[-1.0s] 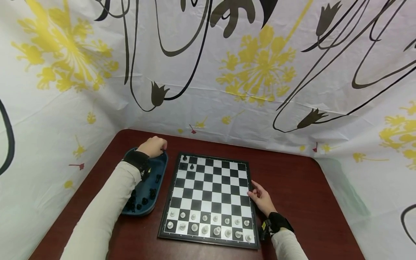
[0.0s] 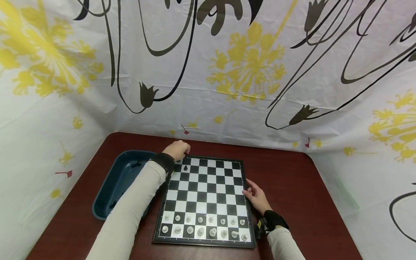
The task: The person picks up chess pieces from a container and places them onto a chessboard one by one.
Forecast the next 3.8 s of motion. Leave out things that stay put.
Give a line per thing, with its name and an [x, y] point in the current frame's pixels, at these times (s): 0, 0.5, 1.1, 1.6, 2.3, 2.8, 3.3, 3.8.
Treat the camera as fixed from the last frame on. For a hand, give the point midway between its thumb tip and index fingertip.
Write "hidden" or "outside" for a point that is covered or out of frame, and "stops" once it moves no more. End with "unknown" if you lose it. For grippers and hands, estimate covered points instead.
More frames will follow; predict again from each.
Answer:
left hand: [188, 155] [190, 158] [189, 159] [189, 157] [178, 152] [149, 154] [132, 158] [130, 167]

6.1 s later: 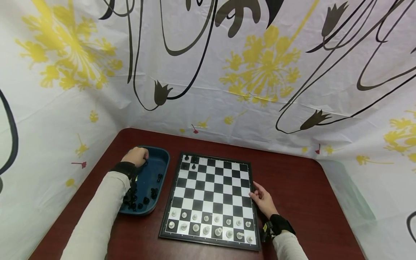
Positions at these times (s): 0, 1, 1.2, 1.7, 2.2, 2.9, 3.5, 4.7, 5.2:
black chess bishop: [146, 160] [164, 149] [170, 147] [188, 147] [203, 149] [208, 155] [206, 160] stops
left hand: [147, 160] [165, 148] [172, 146] [190, 146] [205, 151] [210, 156] [207, 159] [188, 147] [165, 150]

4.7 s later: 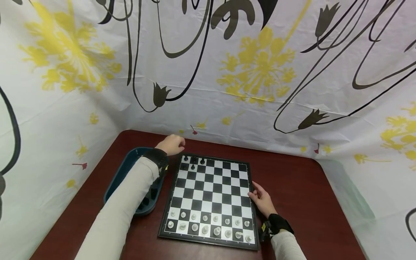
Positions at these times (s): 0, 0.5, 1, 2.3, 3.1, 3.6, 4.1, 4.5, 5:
black chess rook: [158, 178] [158, 178] [158, 178] [159, 176] [157, 171] [157, 169] [157, 167] [159, 165] [164, 156]
left hand: [186, 147] [163, 150] [158, 166] [161, 179] [159, 172] [159, 170] [160, 169] [161, 167] [167, 158]

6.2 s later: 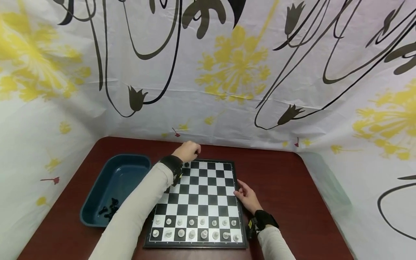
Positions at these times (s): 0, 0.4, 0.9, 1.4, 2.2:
black chess rook: [197, 153] [212, 156] [225, 160] [232, 164] [229, 165]
left hand: [200, 154] [214, 158] [227, 163] [233, 164] [224, 159]

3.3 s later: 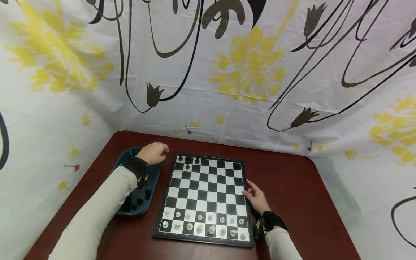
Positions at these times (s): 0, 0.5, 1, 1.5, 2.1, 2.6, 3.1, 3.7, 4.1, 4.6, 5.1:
black chess queen: [148, 194] [148, 194] [148, 194] [147, 192] [148, 188] [149, 164] [165, 151] [195, 149] [204, 152] [207, 157] [207, 160]
left hand: [168, 155] [148, 161] [148, 182] [148, 194] [146, 187] [149, 163] [166, 148] [199, 146] [208, 150] [211, 154] [210, 158]

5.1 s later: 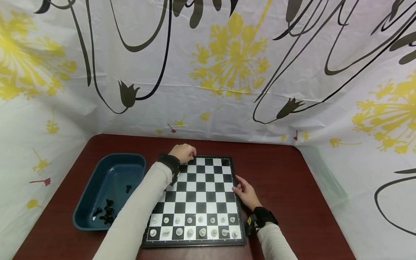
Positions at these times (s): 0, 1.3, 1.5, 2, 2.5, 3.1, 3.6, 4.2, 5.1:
black chess king: [109, 204] [109, 204] [109, 204] [109, 204] [109, 204] [108, 204] [109, 204] [107, 191] [136, 164]
left hand: [196, 157] [144, 147] [133, 151] [113, 165] [112, 189] [107, 207] [105, 205] [103, 188] [135, 161]

